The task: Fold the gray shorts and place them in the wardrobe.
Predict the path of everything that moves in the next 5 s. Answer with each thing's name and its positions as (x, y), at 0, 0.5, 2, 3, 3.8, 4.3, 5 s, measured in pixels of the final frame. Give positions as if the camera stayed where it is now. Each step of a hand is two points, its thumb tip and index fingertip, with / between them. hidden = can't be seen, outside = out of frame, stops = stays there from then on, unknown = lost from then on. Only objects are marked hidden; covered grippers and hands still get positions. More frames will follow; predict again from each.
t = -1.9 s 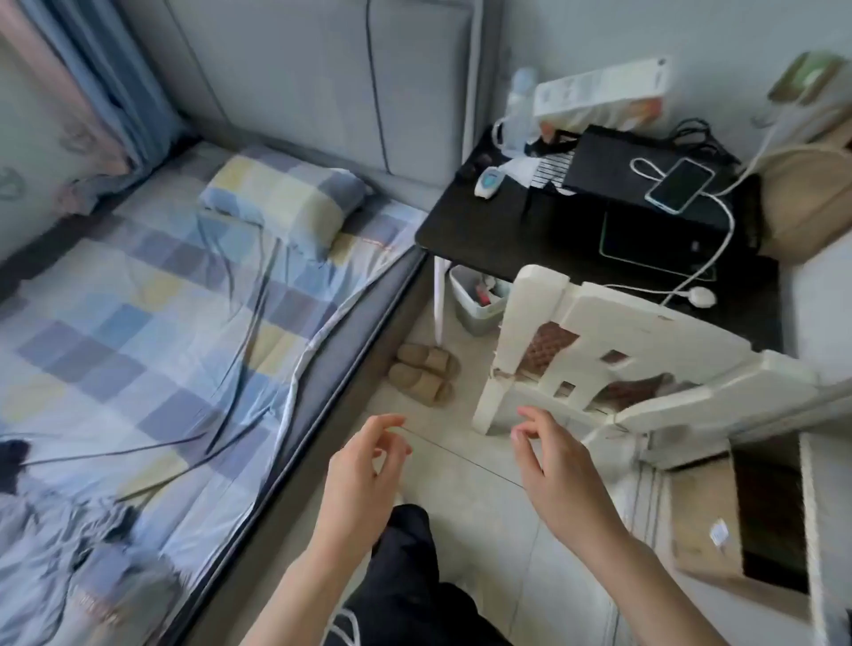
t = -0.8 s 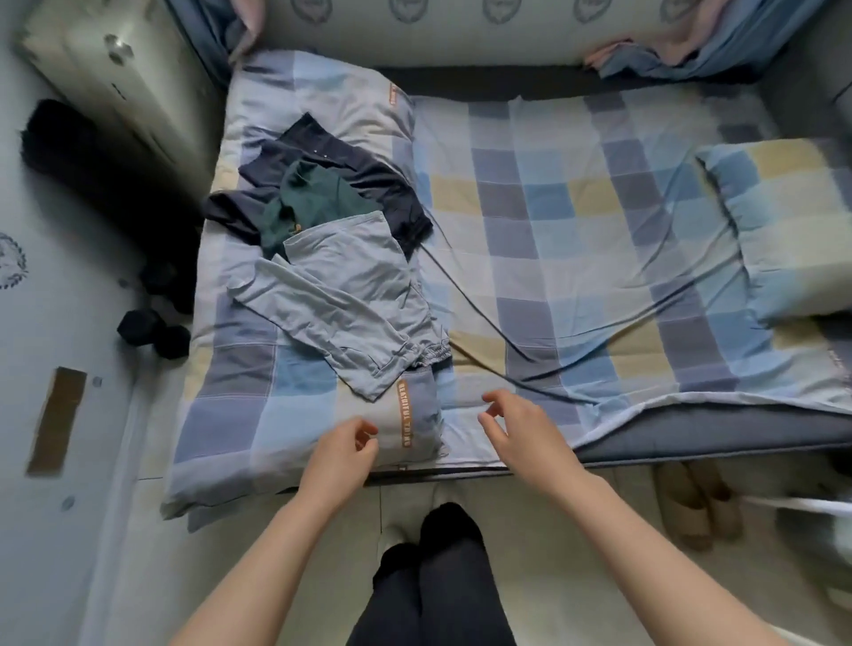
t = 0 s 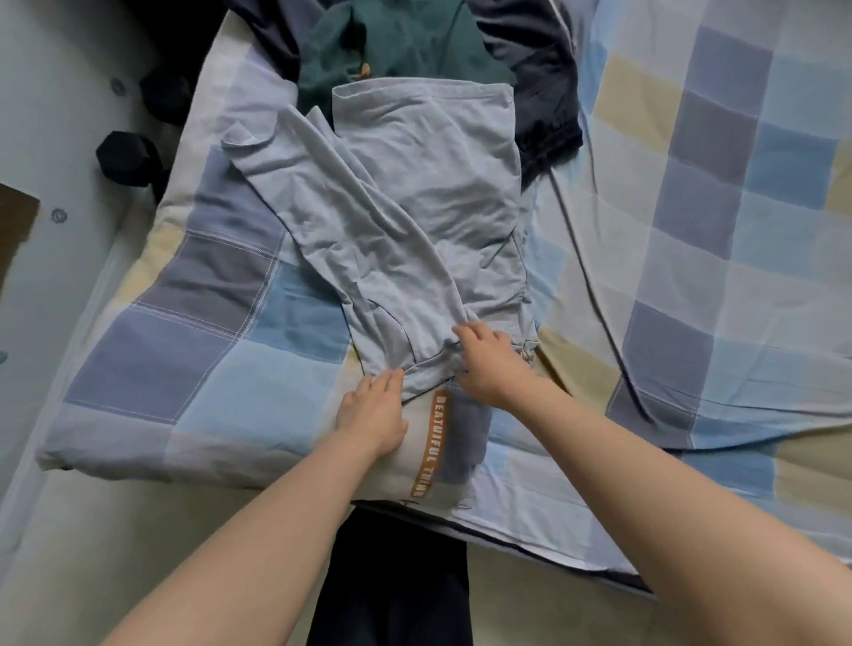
gray drawstring shorts: (406, 233) (402, 254) outside outside outside outside (711, 479)
left hand: (398, 411)/(396, 367) (367, 438)/(348, 441) outside unknown
right hand: (461, 371)/(459, 328) (406, 430)/(412, 401) unknown

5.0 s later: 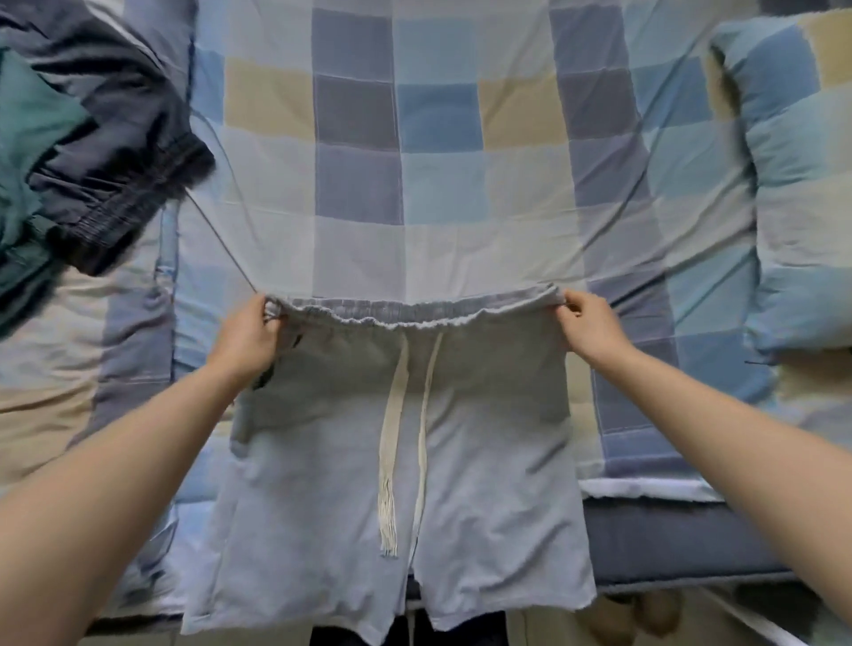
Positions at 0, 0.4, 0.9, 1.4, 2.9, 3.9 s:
gray drawstring shorts: (406, 459) (402, 353) (390, 323) (392, 327) (396, 321) (371, 333)
left hand: (272, 317)/(275, 315) (251, 183)/(254, 187) (386, 429)/(389, 438) (351, 446)/(349, 456) (469, 384)/(481, 359) (415, 422)/(430, 389)
right hand: (561, 308)/(551, 313) (563, 183)/(553, 193) (443, 379)/(413, 367) (437, 386)/(415, 372) (528, 386)/(527, 373) (467, 226)/(475, 225)

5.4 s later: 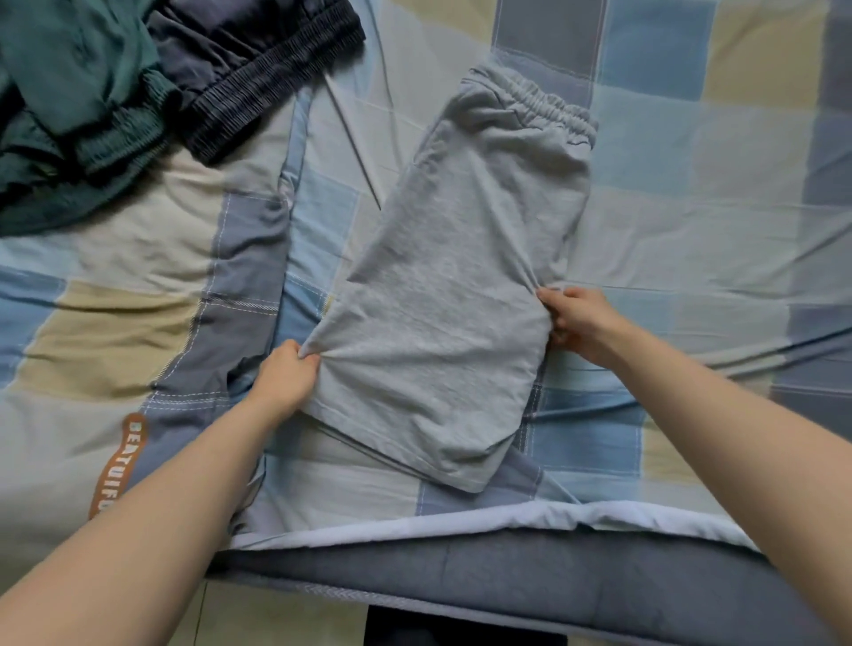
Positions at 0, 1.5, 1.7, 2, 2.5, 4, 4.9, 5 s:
gray drawstring shorts: (453, 286) (519, 359) (535, 351) (533, 295) (520, 286) (502, 372) (496, 362) (494, 362)
left hand: (313, 353)/(305, 366) (400, 508)/(381, 476) (409, 464)/(419, 455) (401, 272)/(415, 274) (416, 369)/(411, 380) (413, 434)/(473, 424) (422, 349)/(422, 356) (402, 351)/(418, 370)
right hand: (538, 288)/(540, 300) (627, 521)/(641, 485) (656, 468)/(644, 461) (699, 314)/(683, 312) (586, 406)/(594, 390) (601, 434)/(552, 430) (564, 338)/(587, 337) (576, 334)/(578, 343)

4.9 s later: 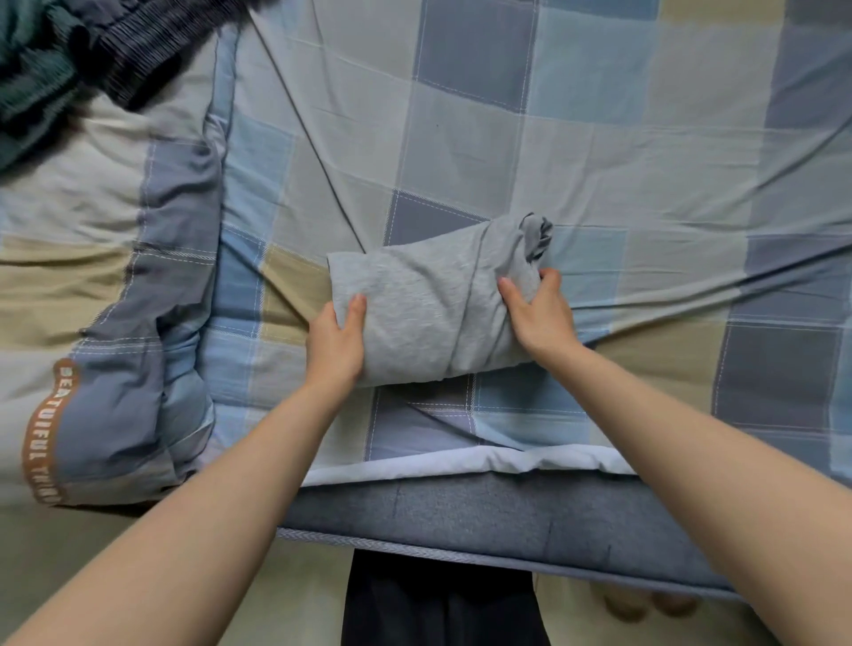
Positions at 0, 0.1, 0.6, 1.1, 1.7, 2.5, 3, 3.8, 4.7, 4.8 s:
gray drawstring shorts: (437, 304) (434, 303) (434, 298) (439, 322) (478, 391) hidden hidden hidden hidden hidden
left hand: (356, 290)/(361, 300) (333, 292)/(355, 313) (316, 296)/(340, 338) (345, 300)/(354, 318) (348, 346)/(356, 356) unknown
right hand: (505, 276)/(534, 277) (517, 271)/(524, 283) (544, 226)/(529, 249) (529, 261)/(534, 263) (629, 318)/(622, 295) unknown

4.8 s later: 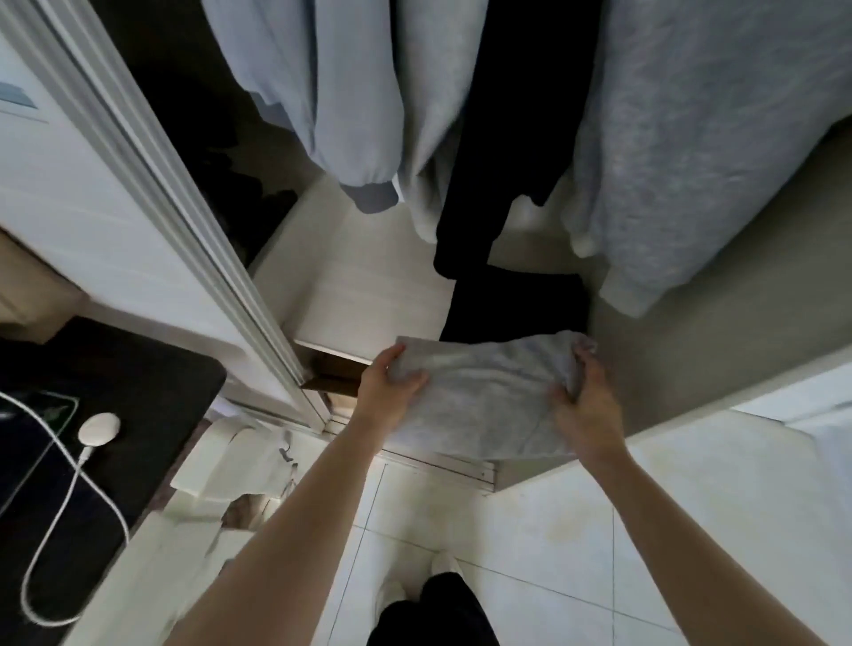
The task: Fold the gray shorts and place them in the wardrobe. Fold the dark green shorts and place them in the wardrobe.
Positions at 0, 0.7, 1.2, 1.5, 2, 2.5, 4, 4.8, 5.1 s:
gray drawstring shorts: (486, 397) (514, 318) (513, 331) (514, 334) (514, 334) (514, 334) hidden hidden hidden
left hand: (428, 376)/(408, 346) (447, 347)/(476, 309) (437, 360)/(463, 325) (434, 387)/(451, 348) (403, 471)/(407, 436) outside unknown
right hand: (557, 383)/(578, 341) (554, 362)/(546, 318) (548, 399)/(547, 349) (530, 406)/(536, 356) (445, 488)/(435, 445) outside/(325, 640) unknown

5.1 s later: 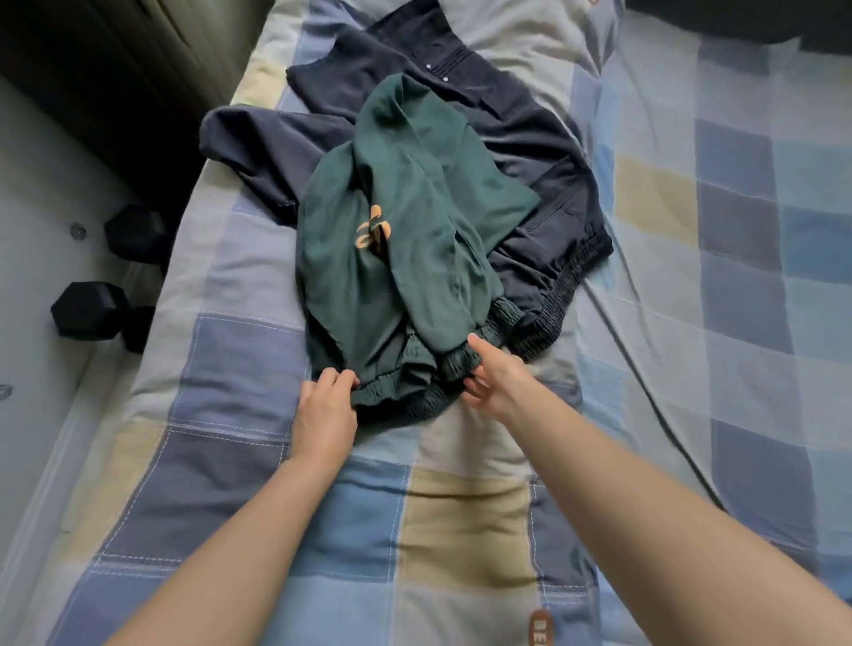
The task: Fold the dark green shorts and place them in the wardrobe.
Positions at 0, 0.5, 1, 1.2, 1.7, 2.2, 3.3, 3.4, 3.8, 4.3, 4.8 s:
dark green shorts: (399, 246) (435, 370) hidden hidden hidden hidden hidden hidden hidden hidden outside
left hand: (339, 415)/(348, 389) (384, 585)/(384, 541) unknown
right hand: (464, 339)/(461, 348) (579, 300)/(612, 270) unknown

